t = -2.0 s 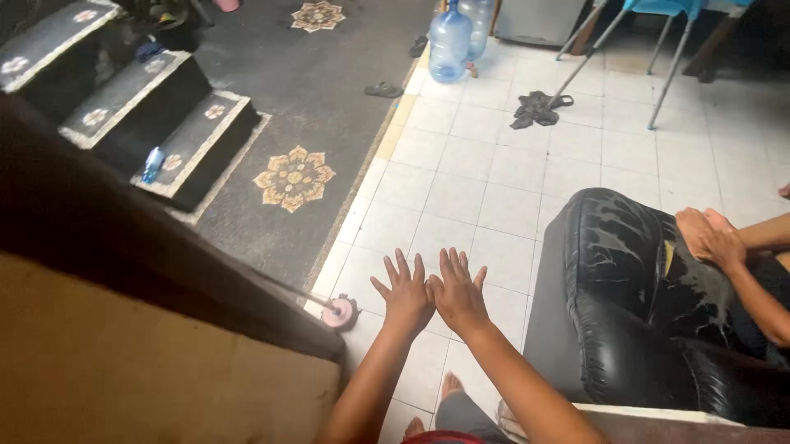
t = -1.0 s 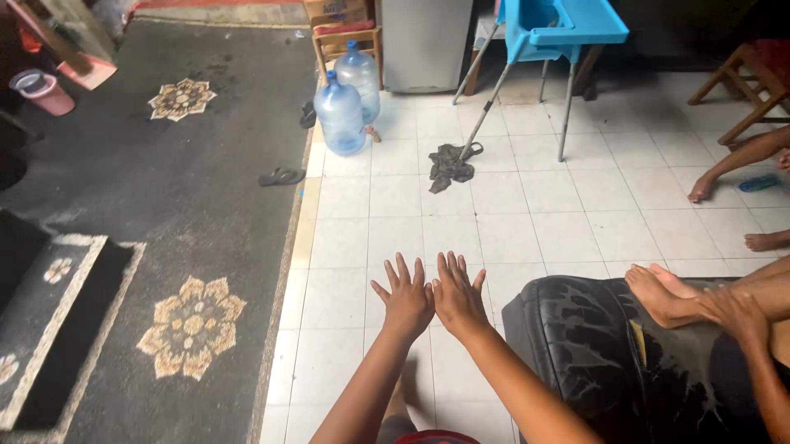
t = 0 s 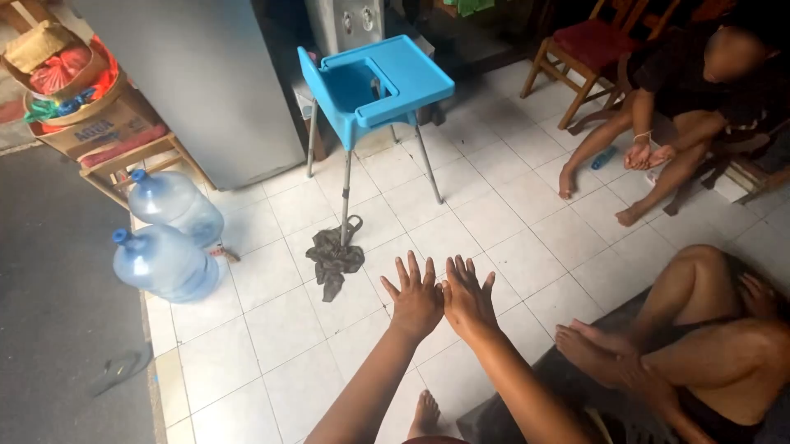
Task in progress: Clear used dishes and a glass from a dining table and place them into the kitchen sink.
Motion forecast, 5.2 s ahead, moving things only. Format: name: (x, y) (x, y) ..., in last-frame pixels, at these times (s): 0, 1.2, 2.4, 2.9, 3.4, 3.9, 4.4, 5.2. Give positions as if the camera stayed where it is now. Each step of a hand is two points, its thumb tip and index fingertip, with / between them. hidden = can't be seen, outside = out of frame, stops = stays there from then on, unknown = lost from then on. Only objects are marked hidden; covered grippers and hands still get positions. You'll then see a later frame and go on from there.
left hand: (444, 288)/(428, 260) (513, 51)/(509, 39) outside outside outside outside outside outside
right hand: (445, 283)/(451, 260) (517, 51)/(523, 43) outside outside outside outside outside outside

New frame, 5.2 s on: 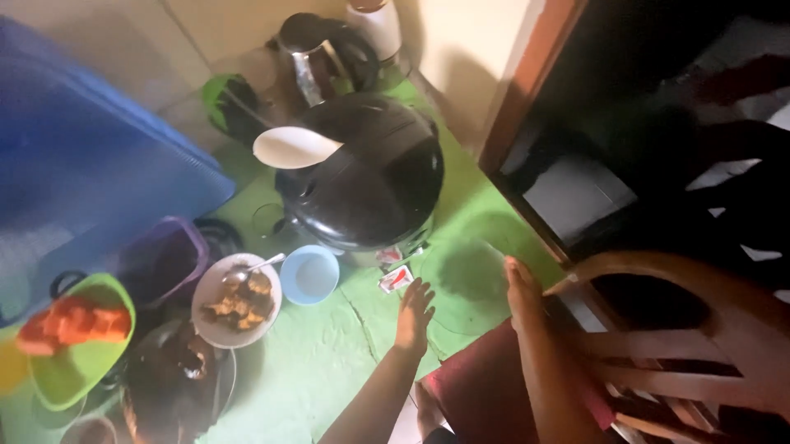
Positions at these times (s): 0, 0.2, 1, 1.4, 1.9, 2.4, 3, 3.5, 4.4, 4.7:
clear glass plate: (469, 286) (447, 294) (243, 442) outside outside outside outside outside hidden hidden
left hand: (417, 291)/(419, 278) (397, 315)/(398, 299) outside outside outside outside outside outside unknown
right hand: (513, 262)/(507, 256) (493, 276)/(485, 267) (242, 406)/(243, 385) outside outside outside outside unknown

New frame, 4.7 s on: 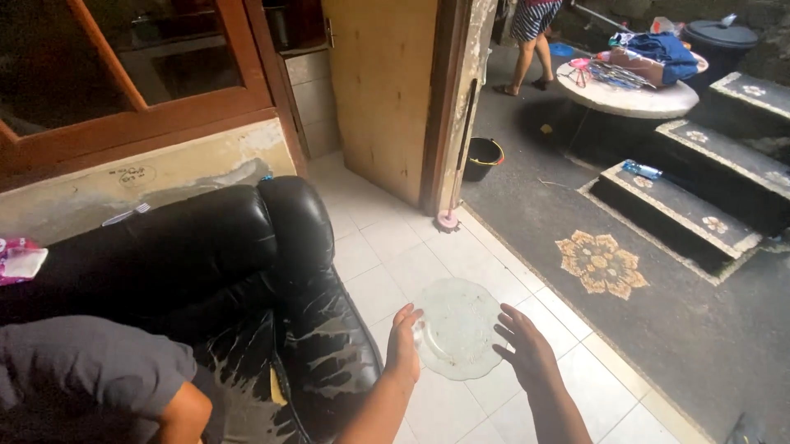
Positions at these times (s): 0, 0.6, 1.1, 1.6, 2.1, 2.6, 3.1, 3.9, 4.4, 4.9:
clear glass plate: (458, 328) (443, 196) (404, 140) (363, 92) (314, 56) (253, 51) (204, 43) (116, 36) (68, 35) (35, 40)
left hand: (413, 316)/(412, 303) (406, 200)/(405, 195) (375, 144)/(372, 144) (340, 89)/(335, 94) (295, 58)/(290, 65) (236, 55)/(231, 64) (185, 46)/(183, 57) (100, 40)/(98, 50) (47, 35)/(46, 44) (12, 40)/(12, 48)
right hand: (520, 314)/(504, 306) (480, 166)/(469, 172) (430, 113)/(422, 121) (384, 72)/(379, 79) (329, 33)/(324, 41) (262, 29)/(258, 37) (213, 24)/(209, 31) (123, 20)/(119, 27) (80, 23)/(76, 29) (50, 31)/(49, 37)

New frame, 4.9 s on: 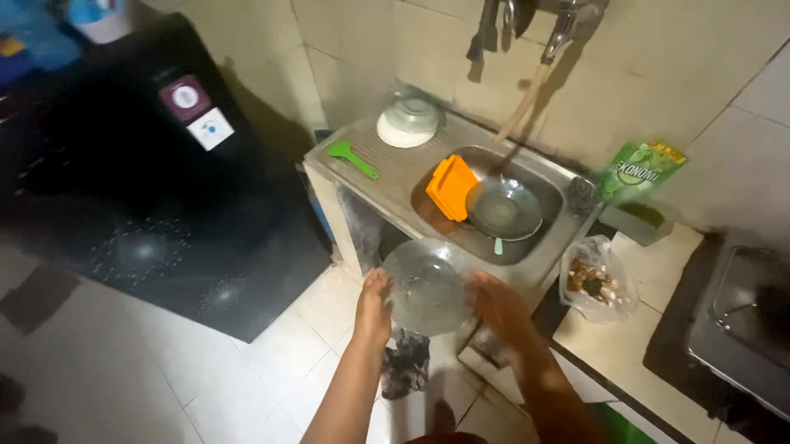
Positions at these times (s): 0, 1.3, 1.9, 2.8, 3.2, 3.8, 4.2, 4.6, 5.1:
clear glass plate: (428, 286) (473, 211) (493, 210) (505, 208) (505, 208) (505, 208) hidden hidden hidden
left hand: (382, 277)/(379, 268) (459, 191)/(460, 196) (459, 201)/(465, 201) (464, 213)/(470, 206) (484, 199)/(487, 183) (573, 308)/(605, 291) outside outside unknown
right hand: (484, 275)/(471, 275) (498, 234)/(503, 232) (508, 239)/(514, 238) (485, 201)/(510, 196) (491, 192)/(516, 188) (581, 310)/(626, 318) outside outside unknown

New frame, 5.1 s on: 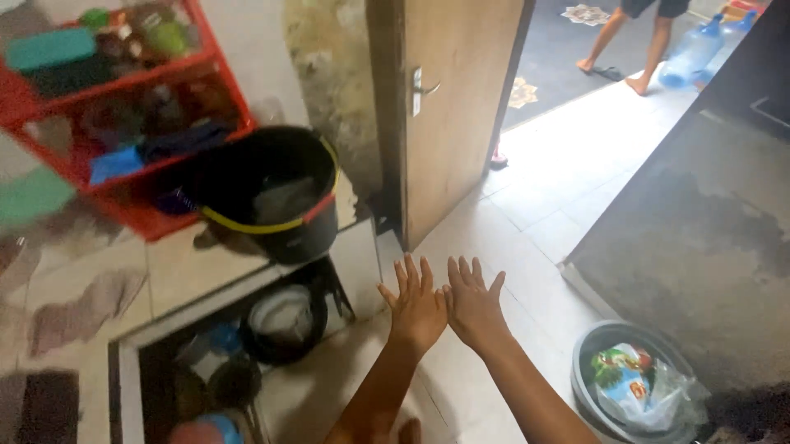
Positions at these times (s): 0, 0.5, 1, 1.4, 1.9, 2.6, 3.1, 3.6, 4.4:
left hand: (441, 289)/(421, 259) (499, 190)/(491, 163) (558, 105)/(550, 84) (583, 65)/(576, 51) (616, 32)/(617, 19) outside outside outside outside
right hand: (444, 289)/(453, 259) (506, 183)/(520, 164) (562, 103)/(576, 86) (584, 62)/(599, 51) (618, 34)/(630, 30) outside outside outside outside

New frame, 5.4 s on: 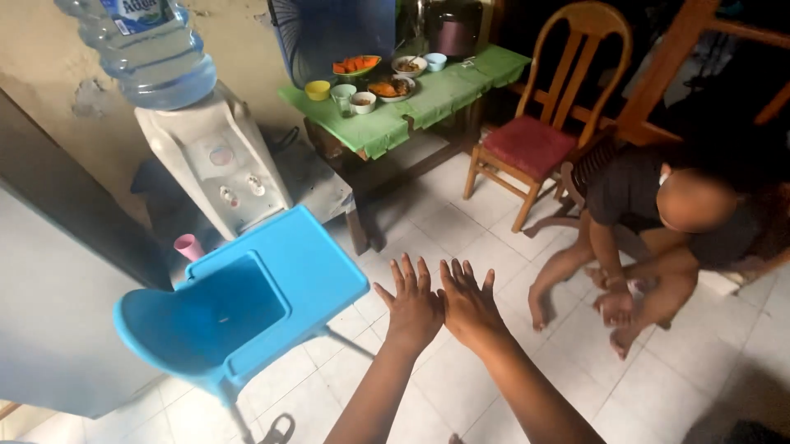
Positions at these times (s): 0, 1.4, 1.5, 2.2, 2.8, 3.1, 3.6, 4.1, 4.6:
small light blue bowl: (436, 62) (436, 62) (436, 62) (436, 62) (436, 62) (433, 61) (435, 58) (410, 42) (389, 55)
left hand: (439, 294)/(420, 261) (459, 81)/(447, 71) (460, 72)/(449, 62) (450, 50)/(439, 44) (438, 58)/(429, 57) (437, 64)/(428, 65) (423, 50)/(419, 57) (400, 43)/(396, 47) (382, 61)/(375, 64)
right hand: (441, 294)/(447, 264) (458, 80)/(460, 67) (460, 75)/(461, 63) (449, 55)/(447, 45) (443, 62)/(447, 59) (441, 62)/(440, 62) (446, 55)/(444, 51) (418, 31)/(414, 39) (393, 39)/(387, 45)

